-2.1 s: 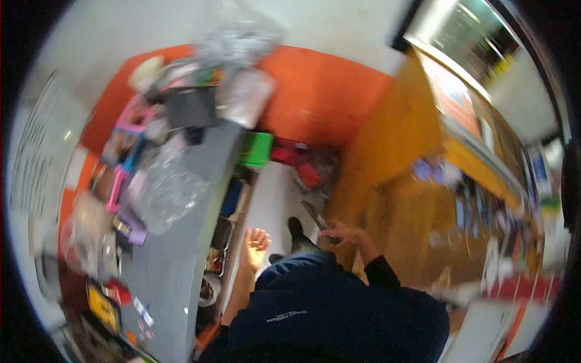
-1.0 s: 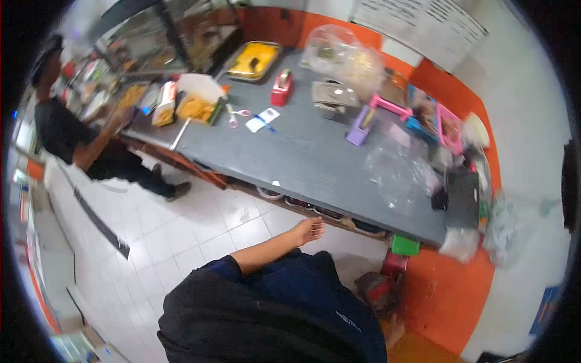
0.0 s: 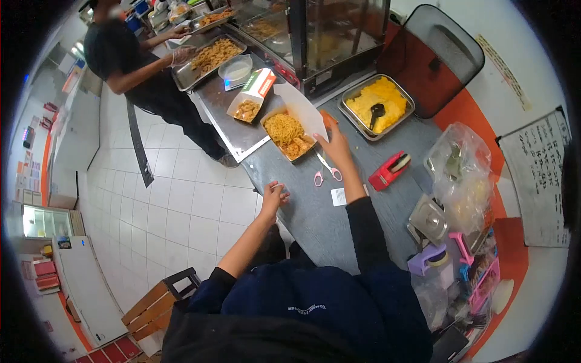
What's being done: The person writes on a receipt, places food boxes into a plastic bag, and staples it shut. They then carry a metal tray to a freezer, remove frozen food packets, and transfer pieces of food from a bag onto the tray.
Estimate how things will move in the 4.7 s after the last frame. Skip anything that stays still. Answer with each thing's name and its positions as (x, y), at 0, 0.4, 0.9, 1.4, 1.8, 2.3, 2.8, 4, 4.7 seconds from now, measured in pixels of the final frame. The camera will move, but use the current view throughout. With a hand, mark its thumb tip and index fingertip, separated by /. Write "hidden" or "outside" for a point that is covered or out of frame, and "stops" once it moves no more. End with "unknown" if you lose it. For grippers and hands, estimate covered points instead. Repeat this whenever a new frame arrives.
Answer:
large printed noodle box: (292, 125) (290, 155) (281, 157) (289, 175) (289, 173) (279, 169) stops
white paper receipt: (343, 196) (343, 196) (343, 196) (343, 196) (357, 194) (324, 177) (355, 209) (347, 216) (347, 216)
blue pen: (351, 203) (351, 203) (351, 203) (351, 203) (350, 196) (356, 194) (380, 238) (354, 246) (356, 248)
left hand: (282, 183)/(278, 182) (266, 173)/(267, 157) (259, 163)/(254, 156) (261, 163)/(261, 166) (273, 154)/(273, 141) (320, 160)/(328, 168) (348, 206)/(352, 192) (343, 237)/(353, 208) (343, 239)/(353, 209)
right hand: (322, 131)/(328, 122) (290, 195)/(301, 178) (289, 155)/(317, 151) (309, 183)/(313, 188) (344, 205)/(349, 203) (353, 202)/(361, 197) (371, 229)/(374, 228) (348, 234)/(354, 233) (350, 237)/(354, 236)

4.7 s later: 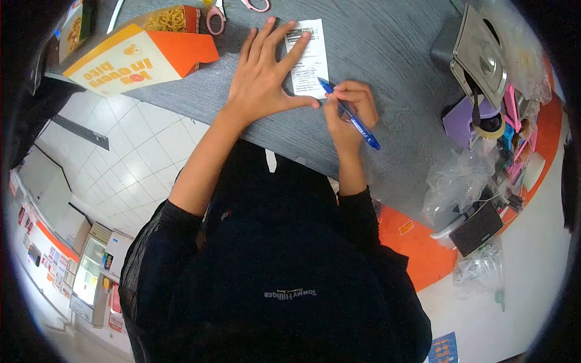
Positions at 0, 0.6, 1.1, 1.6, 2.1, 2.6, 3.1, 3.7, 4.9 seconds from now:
large printed noodle box: (138, 53) (138, 53) (138, 53) (148, 42) (126, 57) (139, 49) (142, 44) (124, 48) (147, 55)
blue pen: (350, 113) (328, 123) (322, 96) (314, 67) stops
left hand: (316, 106)/(313, 38) (312, 105)/(311, 37) (241, 115)/(197, 70) (99, 74)/(114, 78) (91, 112)/(85, 89) (90, 87)/(95, 68) (104, 76)/(110, 70) (86, 65)/(88, 52) (126, 63)/(122, 60)
right hand: (328, 96)/(337, 95) (311, 106)/(318, 106) (294, 87)/(288, 58) (157, 44)/(182, 12) (139, 80)/(162, 31) (163, 46)/(185, 26) (165, 34)/(191, 19) (157, 19)/(176, 4) outside

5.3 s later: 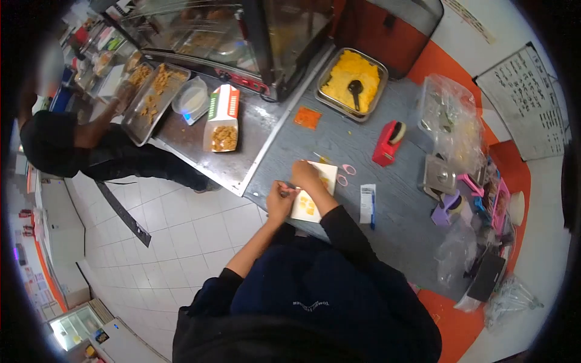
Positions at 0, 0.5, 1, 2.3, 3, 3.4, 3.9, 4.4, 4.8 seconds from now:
small printed chicken box: (222, 120) (219, 120) (249, 142) (268, 181) (274, 174) (273, 174) (275, 169) (302, 184) (310, 189)
left hand: (297, 190)/(286, 188) (248, 111)/(229, 96) (260, 156)/(262, 148) (246, 173)/(248, 175) (249, 161)/(255, 168) (250, 160)/(256, 164) (256, 155)/(259, 155) (305, 168)/(300, 167) (319, 168)/(313, 164)
right hand: (293, 176)/(299, 171) (308, 186)/(321, 190) (294, 157)/(293, 142) (266, 176)/(278, 163) (269, 161)/(282, 153) (270, 158)/(279, 154) (279, 140)/(275, 145) (394, 150)/(392, 153) (388, 159)/(381, 160)

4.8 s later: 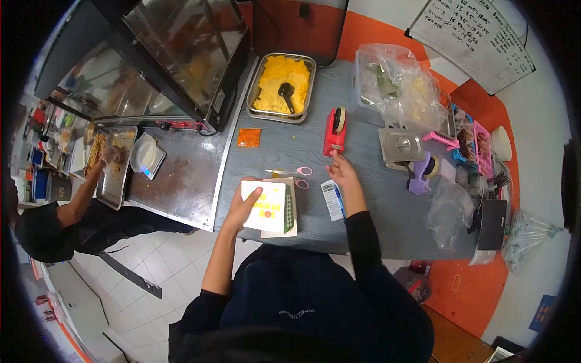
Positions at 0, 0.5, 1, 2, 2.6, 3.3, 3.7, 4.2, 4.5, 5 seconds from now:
small printed chicken box: (268, 206) (284, 216) (277, 224) (259, 234) (257, 249) (267, 259) (283, 205) (262, 197) (257, 199) (255, 194)
white paper receipt: (332, 200) (332, 200) (332, 200) (332, 200) (332, 200) (334, 197) (288, 204) (262, 193) (257, 195) (256, 193)
red tape dispenser: (336, 132) (326, 143) (325, 142) (330, 136) stops
left hand: (259, 187)/(256, 184) (288, 202)/(285, 190) (282, 208)/(282, 196) (264, 219)/(263, 208) (266, 241)/(269, 223) (260, 256)/(284, 235) (284, 194)/(280, 191) (254, 182)/(246, 173) (251, 185)/(242, 171) (254, 178)/(239, 167)
right hand: (337, 150)/(331, 153) (322, 166)/(316, 171) (314, 159)/(311, 163) (327, 158)/(325, 159) (284, 231)/(282, 233) (332, 218)/(333, 205) (298, 216)/(295, 208) (330, 150)/(328, 151) (321, 157)/(318, 156) (277, 192)/(296, 193)

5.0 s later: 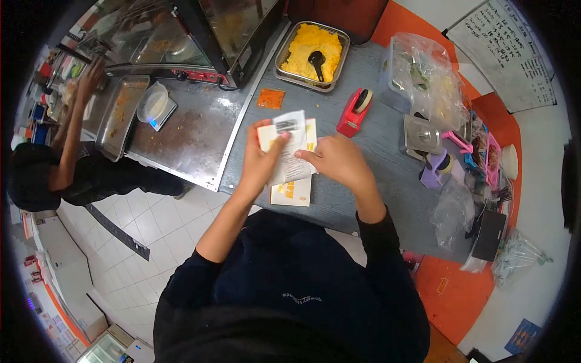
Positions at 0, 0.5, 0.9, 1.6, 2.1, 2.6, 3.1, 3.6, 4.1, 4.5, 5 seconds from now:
large printed noodle box: (291, 190) (291, 190) (291, 190) (291, 190) (293, 188) (407, 212) (419, 221) stops
small printed chicken box: (287, 149) (275, 156) (272, 158) (284, 158) (288, 170) (402, 219) (420, 216) stops
white paper receipt: (290, 147) (275, 151) (273, 153) (289, 153) (287, 166) (403, 215) (416, 209) stops
clear plastic bag: (453, 212) (453, 212) (453, 212) (453, 212) (453, 212) (453, 212) (453, 212) (455, 193) (455, 206) (460, 216) (448, 212)
clear plastic bag: hidden hidden hidden hidden hidden hidden hidden hidden (512, 194) (522, 242) (469, 232)
left hand: (287, 133)/(269, 120) (264, 133)/(271, 130) (260, 132)/(269, 131) (276, 140)/(271, 130) (280, 162)/(270, 157) (405, 215)/(398, 211) (479, 233)/(484, 222) (492, 192)/(491, 186) (482, 217)/(489, 210) (490, 222)/(488, 216) (470, 231)/(463, 226)
right hand: (306, 153)/(325, 158) (358, 123)/(357, 127) (350, 131)/(350, 129) (268, 174)/(282, 174) (298, 174)/(306, 162) (416, 225)/(416, 216) (467, 225)/(469, 224) (473, 245)/(469, 247) (516, 200)/(516, 199) (521, 248)/(521, 247) (473, 236)/(471, 233)

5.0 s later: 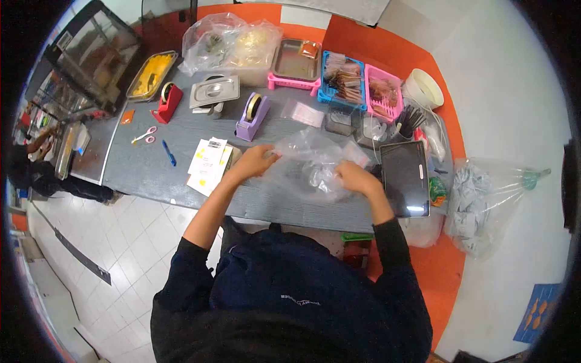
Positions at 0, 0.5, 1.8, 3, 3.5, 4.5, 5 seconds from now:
large printed noodle box: (212, 173) (212, 173) (222, 150) (234, 162) (212, 192) (202, 172) (189, 169)
small printed chicken box: (210, 163) (210, 163) (217, 162) (249, 174) (225, 194) (204, 158) (186, 156)
white paper receipt: (212, 160) (212, 160) (217, 162) (263, 174) (234, 190) (207, 155) (187, 154)
clear plastic bag: (304, 163) (312, 178) (237, 210) (235, 198) (238, 193) (227, 180) (219, 183)
left hand: (283, 159)/(273, 158) (273, 167)/(275, 168) (205, 162)/(205, 154) (201, 151)/(202, 161) (218, 161)/(216, 165) (184, 153)/(194, 157) (181, 174)/(171, 153)
right hand: (340, 177)/(337, 175) (333, 199)/(332, 195) (220, 160)/(242, 144) (261, 178)/(262, 162) (229, 187)/(232, 178) (213, 145)/(214, 152) (215, 212)/(213, 208)

